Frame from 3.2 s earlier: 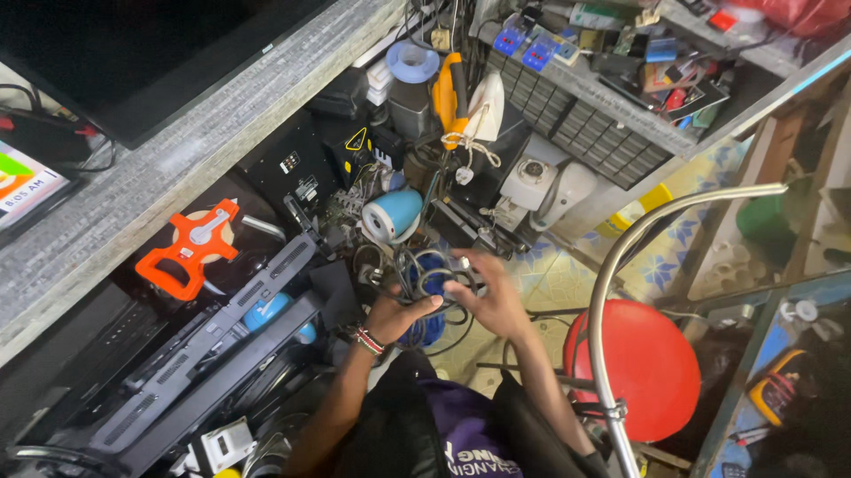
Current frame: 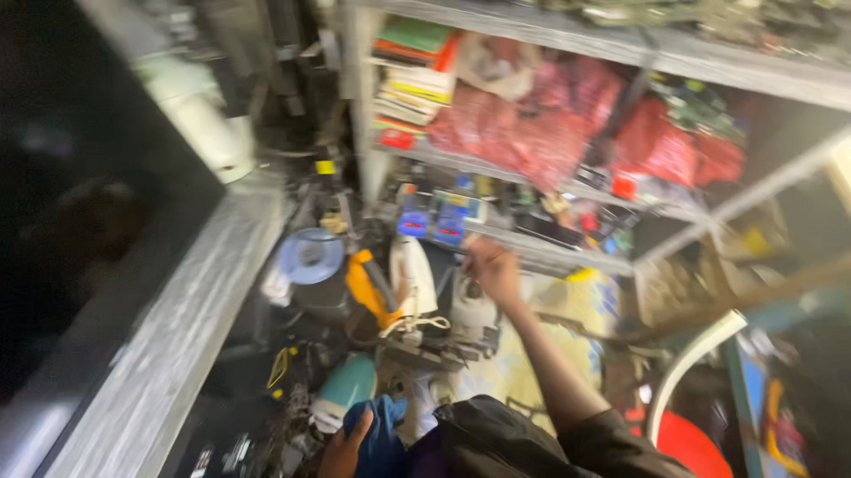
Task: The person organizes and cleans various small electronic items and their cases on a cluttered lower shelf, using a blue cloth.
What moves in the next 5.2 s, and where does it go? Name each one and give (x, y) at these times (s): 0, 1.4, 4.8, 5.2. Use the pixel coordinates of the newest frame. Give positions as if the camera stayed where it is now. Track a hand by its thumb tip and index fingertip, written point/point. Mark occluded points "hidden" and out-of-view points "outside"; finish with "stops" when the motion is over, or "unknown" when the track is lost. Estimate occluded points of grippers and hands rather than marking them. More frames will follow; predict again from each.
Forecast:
blue cloth: (378, 432) (383, 362) hidden (554, 375)
black keypad phone: (551, 230) (503, 247) hidden (558, 360)
left hand: (371, 426)/(366, 423) (368, 359)/(369, 346) unknown
right hand: (473, 257)/(462, 263) (533, 250)/(531, 240) outside outside/(737, 475)

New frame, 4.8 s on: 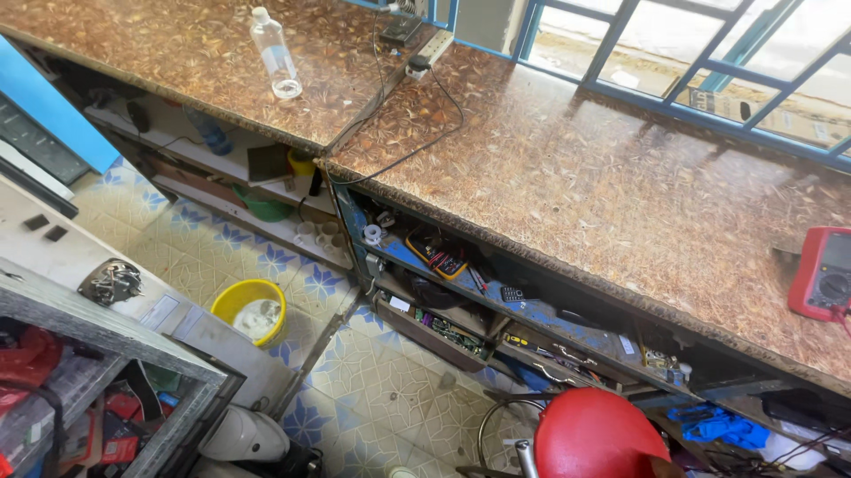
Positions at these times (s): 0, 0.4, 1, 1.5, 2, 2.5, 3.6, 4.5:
black keypad phone: hidden outside outside outside outside outside (423, 195) (412, 210)
right hand: (624, 431)/(639, 449) (453, 335)/(450, 336) outside outside outside outside (435, 204)/(438, 214) (316, 427)/(272, 404)

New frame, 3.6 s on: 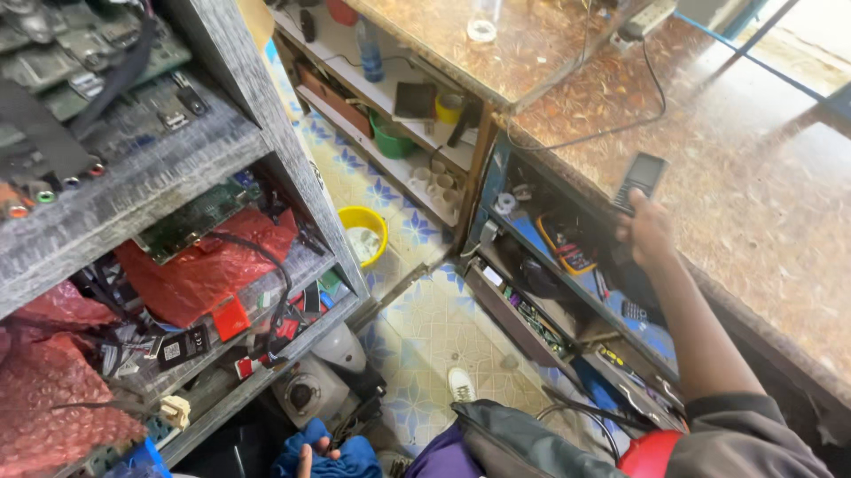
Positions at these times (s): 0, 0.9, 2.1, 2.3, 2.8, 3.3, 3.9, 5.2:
blue cloth: (330, 454) (376, 414) (411, 394) (416, 396) (412, 411) (410, 406) (408, 373) (391, 384)
blue universal battery charger: (138, 462) (138, 462) (138, 462) (138, 462) outside (221, 465) (350, 420) (374, 422)
left hand: (336, 444)/(343, 448) (398, 428)/(394, 418) (247, 416)/(243, 406) (234, 451)/(233, 439) (184, 460)/outside (252, 453)/(197, 474) (392, 436)/(331, 402) (397, 441)/(370, 390)
right hand: (625, 192)/(623, 204) (445, 366)/(408, 330) (396, 378)/(393, 386) (402, 374)/(404, 390) (397, 392)/(402, 408) (396, 386)/(397, 405) (398, 355)/(397, 371) (397, 415)/(365, 379)

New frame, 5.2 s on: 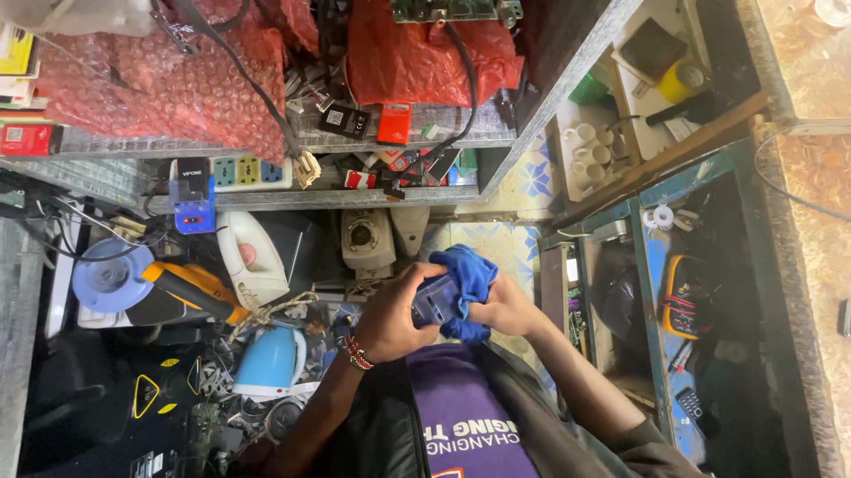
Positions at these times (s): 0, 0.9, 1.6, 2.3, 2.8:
blue cloth: (465, 285) (471, 302) (464, 292) (472, 286) (482, 286)
blue universal battery charger: (433, 301) (433, 296) (425, 275) (436, 282) (421, 280)
left hand: (438, 331)/(446, 276) (446, 332)/(440, 276) (443, 306)/(423, 262) (447, 315)/(430, 267) (440, 320)/(419, 270)
right hand: (452, 312)/(447, 264) (466, 280)/(461, 266) (452, 293)/(444, 264) (458, 301)/(454, 277) (479, 280)/(472, 262)

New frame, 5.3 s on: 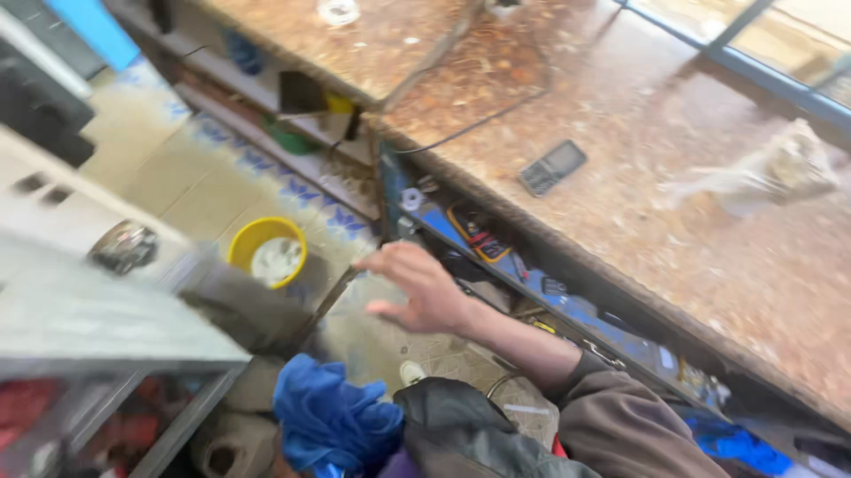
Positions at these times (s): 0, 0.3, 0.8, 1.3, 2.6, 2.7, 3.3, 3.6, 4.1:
blue cloth: (332, 414) (352, 357) (384, 350) (396, 358) (418, 346) (411, 348) (394, 347) (374, 363) (362, 375)
blue universal battery charger: (330, 471) (344, 451) (364, 420) (382, 393) (402, 377) (395, 380) (377, 384) (354, 404) (352, 420)
small filled clear plastic bag: (778, 170) (778, 170) (778, 168) (778, 170) (552, 313) (569, 316) (605, 319) stops
left hand: (378, 400)/(373, 402) (388, 357)/(342, 341) (416, 351)/(390, 326) (430, 355)/(400, 342) (448, 352)/(424, 321) (445, 356)/(419, 324) (402, 384)/(356, 340) (368, 394)/(346, 360) (339, 357)/(350, 344)
right hand: (377, 319)/(367, 271) (724, 139)/(757, 134) (726, 178)/(823, 201) (740, 169)/(836, 175) (531, 340)/(562, 314) (545, 335)/(580, 317) (641, 327)/(619, 319) (597, 315)/(623, 324) (593, 311)/(610, 323)

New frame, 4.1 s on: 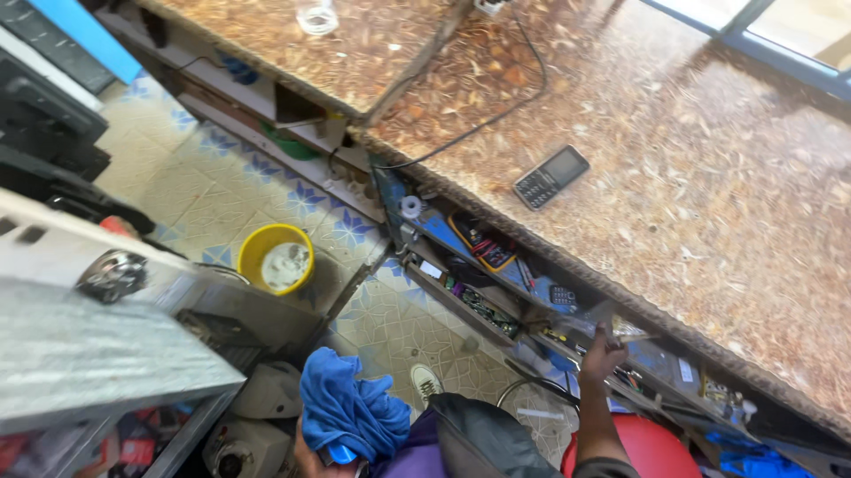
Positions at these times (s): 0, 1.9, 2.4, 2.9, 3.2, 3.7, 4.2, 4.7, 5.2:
blue cloth: (351, 405) outside outside outside outside outside outside outside outside
blue universal battery charger: (340, 454) hidden hidden hidden outside outside outside outside outside
right hand: (603, 324)/(622, 336) outside outside outside outside outside outside outside/(191, 455) outside

